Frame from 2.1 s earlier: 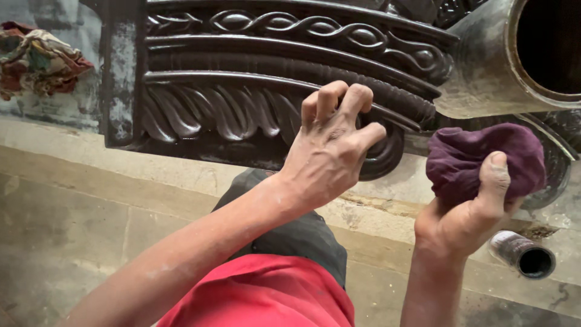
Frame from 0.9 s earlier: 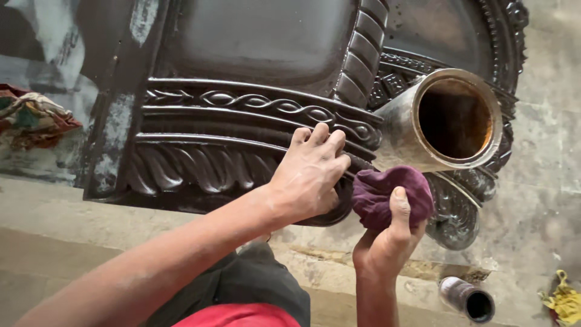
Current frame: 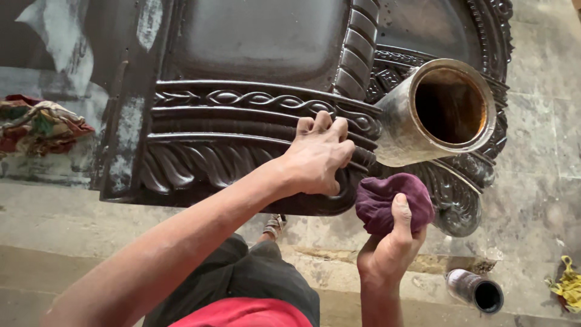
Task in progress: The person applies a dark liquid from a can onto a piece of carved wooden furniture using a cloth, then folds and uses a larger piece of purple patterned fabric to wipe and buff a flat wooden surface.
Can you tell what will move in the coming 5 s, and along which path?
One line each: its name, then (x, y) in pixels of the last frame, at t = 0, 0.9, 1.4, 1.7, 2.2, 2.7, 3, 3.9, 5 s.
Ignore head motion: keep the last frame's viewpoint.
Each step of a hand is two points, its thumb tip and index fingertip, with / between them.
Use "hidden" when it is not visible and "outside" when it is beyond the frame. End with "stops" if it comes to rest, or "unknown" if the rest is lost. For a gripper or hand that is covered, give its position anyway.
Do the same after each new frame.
purple patterned cloth: (392, 204) (352, 178) (251, 173) (127, 173) (103, 149) (163, 207) (271, 219) (103, 197) (164, 225)
left hand: (328, 189)/(336, 167) (290, 174)/(300, 164) (138, 184)/(133, 173) (82, 193)/(66, 184) (23, 206)/outside (47, 212)/(10, 197) (46, 210)/(8, 194) (34, 202)/outside (47, 233)/(9, 220)
right hand: (401, 198)/(407, 185) (343, 175)/(364, 154) (260, 173)/(261, 145) (110, 214)/(109, 172) (117, 157)/(112, 122) (173, 226)/(146, 204) (277, 230)/(272, 201) (90, 219)/(83, 190) (159, 225)/(166, 207)

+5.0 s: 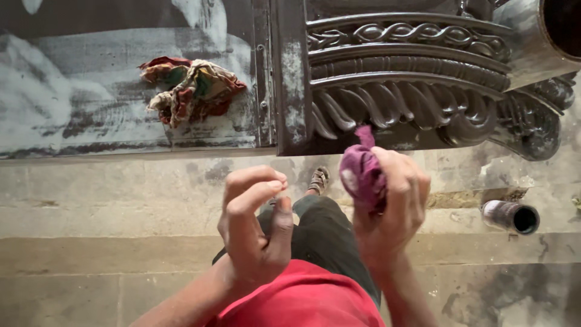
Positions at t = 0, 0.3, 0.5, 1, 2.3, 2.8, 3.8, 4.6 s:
purple patterned cloth: (362, 173) (310, 157) (317, 158) (339, 161) (453, 185) (391, 179) (392, 137) (416, 154)
left hand: (284, 196)/(275, 185) (297, 204)/(291, 196) (296, 207)/(287, 201) (284, 201)/(273, 196) (370, 195)/(384, 162) (388, 174)/(376, 171) (445, 133)/(443, 125) (435, 123)/(427, 123)
right hand: (346, 176)/(369, 152) (297, 168)/(320, 144) (303, 177)/(323, 145) (318, 163)/(337, 146) (461, 186)/(495, 172) (418, 184)/(408, 181) (484, 152)/(516, 128) (499, 152)/(540, 133)

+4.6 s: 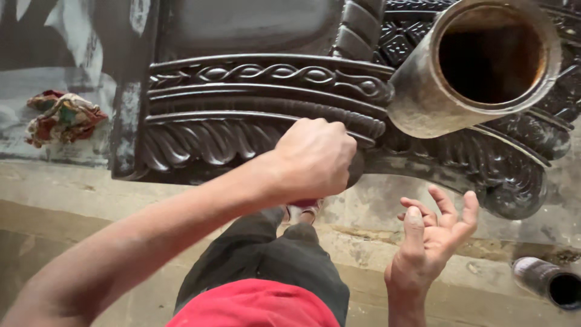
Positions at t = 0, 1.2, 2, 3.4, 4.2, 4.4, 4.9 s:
purple patterned cloth: (307, 202) hidden (333, 78) (377, 199) (408, 220) (318, 240) (96, 236)
left hand: (331, 170)/(327, 168) (368, 63)/(375, 52) (377, 99)/(373, 93) (379, 207)/(392, 182) (255, 238)/(279, 206) (252, 249)/(264, 212) (21, 240)/(25, 239)
right hand: (413, 210)/(470, 193) (388, 203)/(438, 178) (417, 208)/(473, 190) (380, 211)/(386, 172) (431, 217)/(436, 189) (355, 250)/(339, 202) (148, 207)/(151, 167)

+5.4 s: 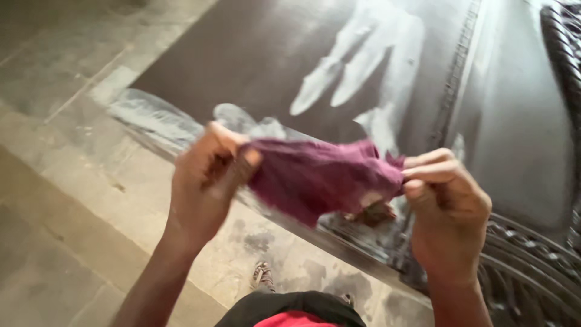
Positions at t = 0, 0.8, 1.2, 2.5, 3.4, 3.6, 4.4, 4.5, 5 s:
purple patterned cloth: (320, 178) (312, 115) (289, 103) (294, 25) (295, 94) (329, 45) (278, 43) (249, 71) (289, 13)
left hand: (256, 156)/(244, 159) (228, 131)/(238, 123) (216, 109)/(210, 86) (150, 63)/(147, 43) (200, 38)/(201, 14) (223, 33)/(226, 11) (235, 13)/(237, 5) (230, 6)/(236, 4) (227, 7)/(237, 11)
right hand: (403, 180)/(407, 174) (424, 83)/(417, 93) (257, 150)/(245, 110) (281, 34)/(279, 19) (283, 110)/(286, 99) (321, 53)/(323, 46) (253, 76)/(254, 46) (234, 92)/(231, 61) (284, 32)/(278, 17)

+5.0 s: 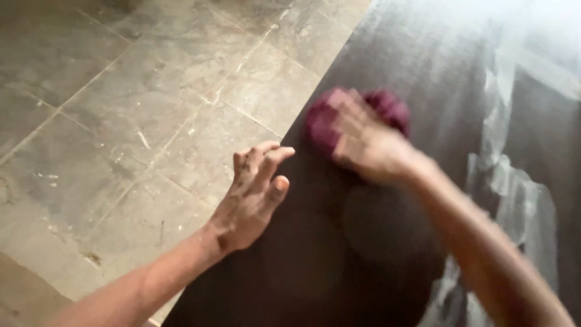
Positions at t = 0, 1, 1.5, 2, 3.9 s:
purple patterned cloth: (354, 118) (328, 304) outside (387, 210) (480, 175)
left hand: (283, 178)/(289, 151) (305, 288)/(309, 260) outside (135, 73)/(151, 93) (176, 112)/(193, 111)
right hand: (345, 147)/(334, 119) outside/(335, 295) (351, 271)/(340, 236) outside outside

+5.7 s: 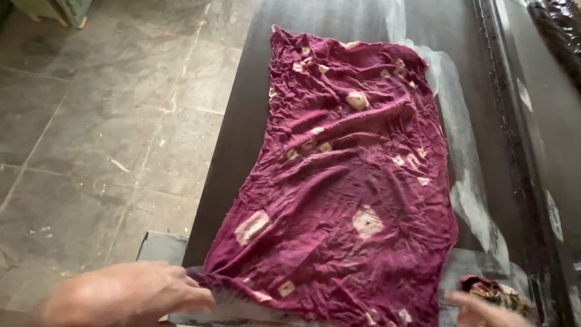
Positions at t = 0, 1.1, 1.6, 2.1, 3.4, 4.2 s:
purple patterned cloth: (345, 177) (337, 153) (349, 145) (349, 145) (349, 145) (365, 155)
left hand: (176, 326)/(205, 308) (308, 47)/(302, 25) (344, 115)/(344, 121) (362, 226)/(366, 236) (340, 269)/(336, 256) (231, 226)/(244, 210)
right hand: (468, 325)/(458, 298) (388, 66)/(394, 50) (362, 178)/(340, 145) (350, 275)/(337, 230) outside/(326, 274) (328, 304)/(321, 268)

